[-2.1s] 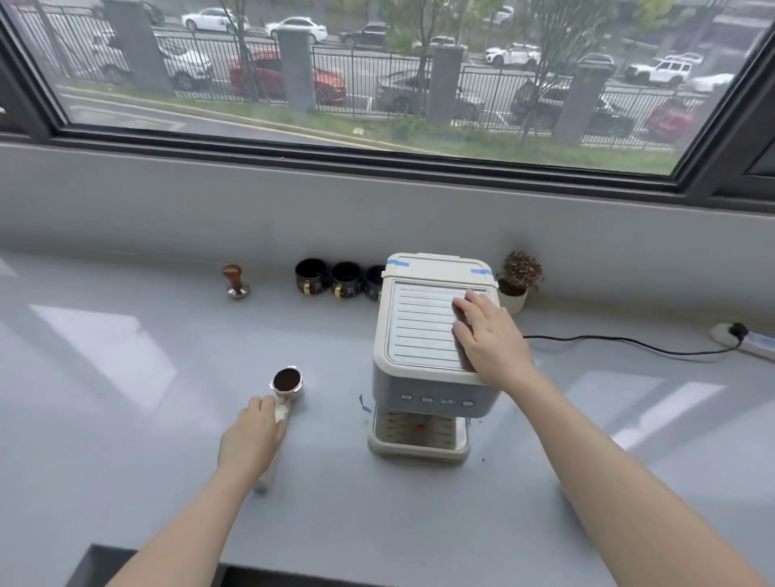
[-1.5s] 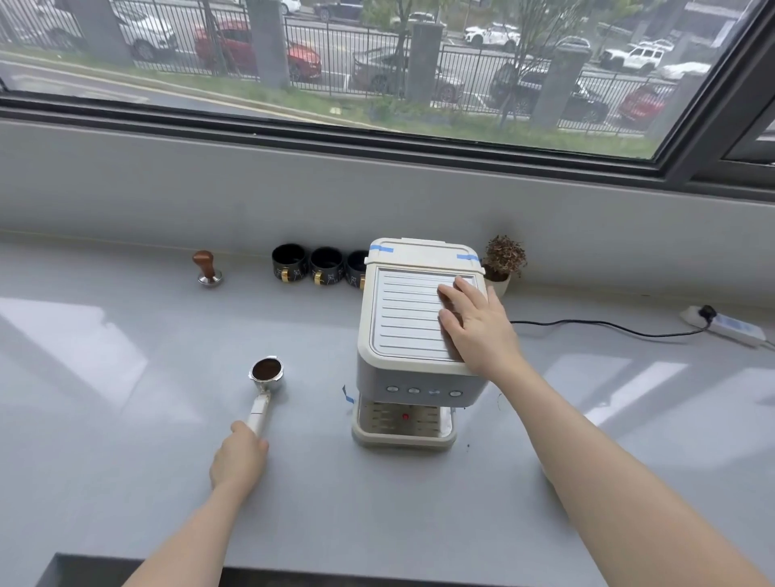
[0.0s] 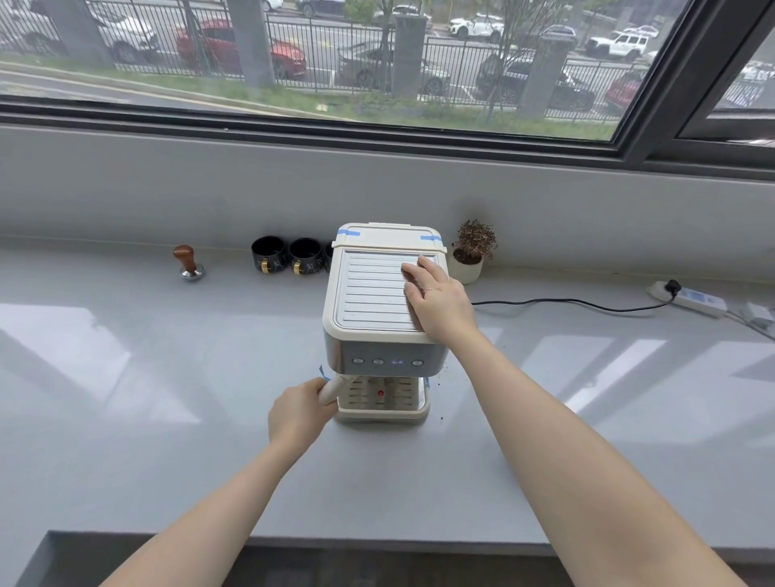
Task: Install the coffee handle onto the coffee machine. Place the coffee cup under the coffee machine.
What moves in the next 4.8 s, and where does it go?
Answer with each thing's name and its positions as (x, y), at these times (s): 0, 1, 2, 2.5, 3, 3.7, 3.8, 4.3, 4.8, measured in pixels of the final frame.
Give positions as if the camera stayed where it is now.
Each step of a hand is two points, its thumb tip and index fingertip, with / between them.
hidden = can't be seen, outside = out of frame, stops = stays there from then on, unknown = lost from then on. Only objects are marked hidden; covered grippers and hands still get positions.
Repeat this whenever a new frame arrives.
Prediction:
portafilter with cream handle: (332, 389) (334, 384) (329, 382) (358, 396) (378, 399) (384, 397) (383, 397) (380, 401) (382, 404)
left hand: (325, 403)/(323, 409) (325, 398)/(331, 401) (328, 396)/(338, 386) (364, 415)/(360, 418) (395, 415)/(388, 422) (394, 405)/(396, 423) (397, 403)/(398, 421) (383, 401)/(382, 412) (363, 372)/(346, 313)
right hand: (411, 279)/(404, 263) (410, 279)/(405, 263) (410, 278)/(405, 262) (410, 279)/(404, 263) (416, 279)/(406, 264) (417, 279)/(409, 263) (418, 279)/(409, 263) (422, 283)/(414, 268) (445, 312)/(427, 298)

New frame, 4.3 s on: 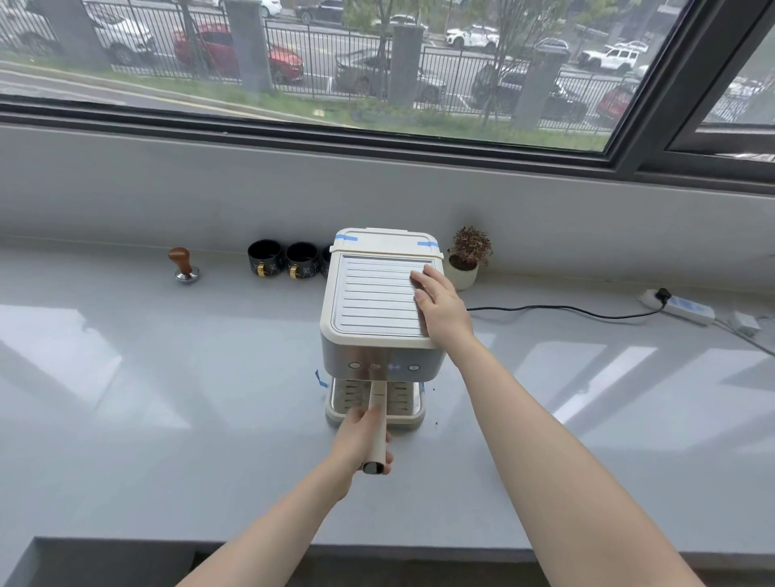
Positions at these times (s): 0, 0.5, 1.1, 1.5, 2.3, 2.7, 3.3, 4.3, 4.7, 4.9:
white coffee cup: (544, 420) (544, 420) (538, 430) (544, 435) (502, 409) (444, 397) (398, 397) (376, 392) stops
left hand: (380, 405)/(378, 417) (361, 376)/(344, 317) (356, 376)/(338, 321) stops
right hand: (419, 288)/(411, 272) (443, 317)/(424, 302) (523, 434)/(556, 416) (527, 452)/(554, 455) (509, 436)/(501, 450) (458, 418)/(456, 434) (419, 405)/(421, 425) (402, 395)/(405, 410) (439, 373)/(434, 369) (458, 337)/(453, 329)

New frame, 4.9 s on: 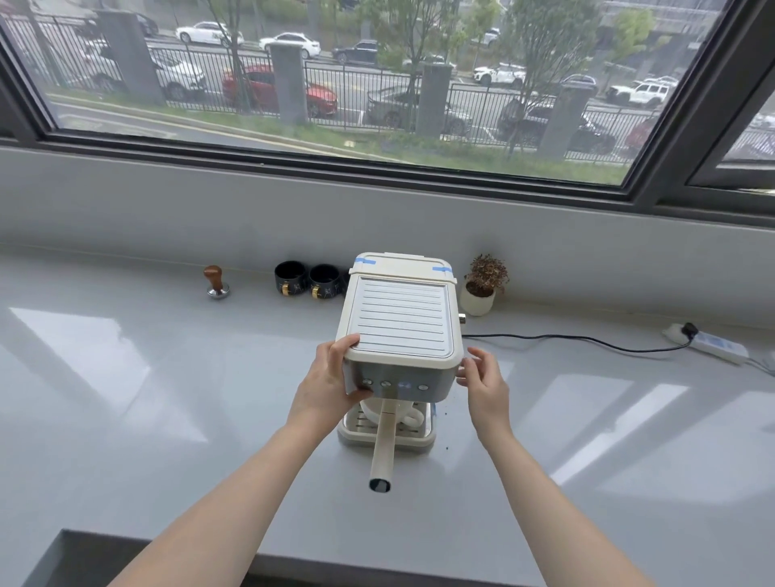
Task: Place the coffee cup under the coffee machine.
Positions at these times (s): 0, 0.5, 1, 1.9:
right hand: (468, 359)/(464, 351) (415, 369)/(450, 332) (402, 385)/(442, 345) (429, 399)/(443, 346)

